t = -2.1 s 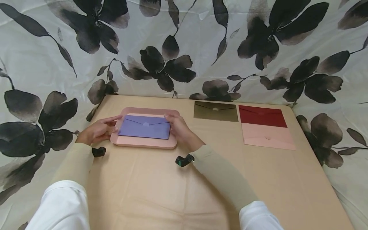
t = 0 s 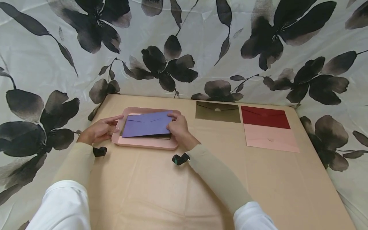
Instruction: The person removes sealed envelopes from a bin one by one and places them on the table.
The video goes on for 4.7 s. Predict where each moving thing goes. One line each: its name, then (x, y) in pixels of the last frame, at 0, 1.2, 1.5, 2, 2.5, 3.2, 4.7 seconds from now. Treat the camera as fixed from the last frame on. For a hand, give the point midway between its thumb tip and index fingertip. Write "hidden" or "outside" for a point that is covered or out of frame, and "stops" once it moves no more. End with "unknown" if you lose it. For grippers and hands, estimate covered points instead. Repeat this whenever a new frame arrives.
lavender envelope: (148, 125) (156, 126) (159, 126) (162, 127) (167, 127) (175, 127) (195, 125)
right hand: (166, 122) (177, 121) (179, 122) (183, 122) (187, 123) (196, 124) (217, 123)

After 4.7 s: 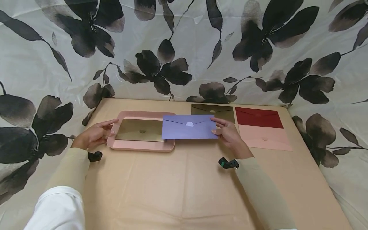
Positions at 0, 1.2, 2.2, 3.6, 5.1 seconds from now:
lavender envelope: (190, 127) (205, 128) (214, 128) (215, 131) (213, 133)
right hand: (211, 124) (227, 126) (236, 126) (235, 130) (234, 133)

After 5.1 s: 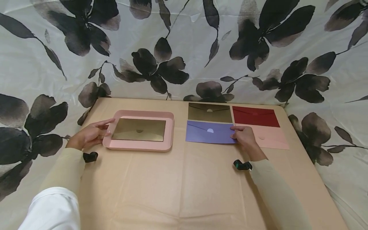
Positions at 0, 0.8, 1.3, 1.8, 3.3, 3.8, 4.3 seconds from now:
right hand: (231, 132) (232, 133) (232, 133) (221, 130) (191, 133) (179, 131) (166, 130)

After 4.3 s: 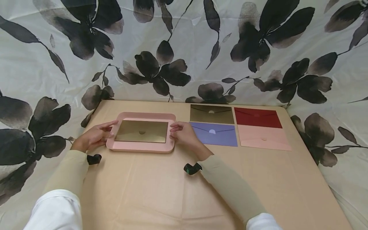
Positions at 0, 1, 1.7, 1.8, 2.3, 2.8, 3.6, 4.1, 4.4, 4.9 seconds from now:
gold envelope: (141, 132) (141, 132) (141, 128) (141, 128) (141, 129) (142, 128) (152, 127) (154, 127) (155, 127) (158, 128)
right hand: (169, 131) (160, 125) (161, 125) (160, 124) (158, 126) (159, 125) (172, 124) (174, 125) (177, 125) (180, 126)

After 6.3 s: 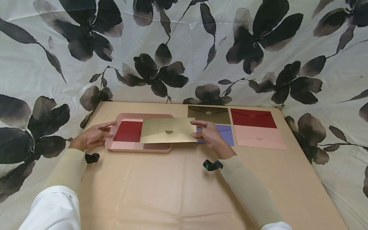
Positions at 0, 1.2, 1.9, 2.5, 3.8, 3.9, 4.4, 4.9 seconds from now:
gold envelope: (169, 130) (182, 132) (192, 134) (198, 135) (215, 139) (217, 139) (225, 141) (234, 144)
right hand: (191, 128) (204, 130) (214, 132) (221, 134) (237, 139) (238, 139) (246, 142) (255, 145)

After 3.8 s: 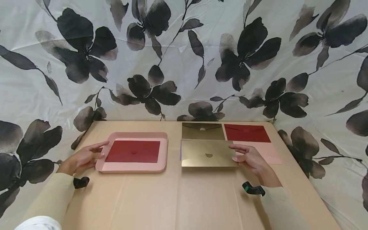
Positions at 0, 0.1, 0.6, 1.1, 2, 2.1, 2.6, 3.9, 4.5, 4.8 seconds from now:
gold envelope: (209, 153) (210, 154) (219, 156) (228, 158) (242, 158) (243, 158) (250, 160) (260, 166) (262, 170) (263, 171)
right hand: (230, 153) (232, 153) (240, 155) (249, 159) (265, 158) (266, 158) (274, 159) (283, 166) (285, 169) (285, 170)

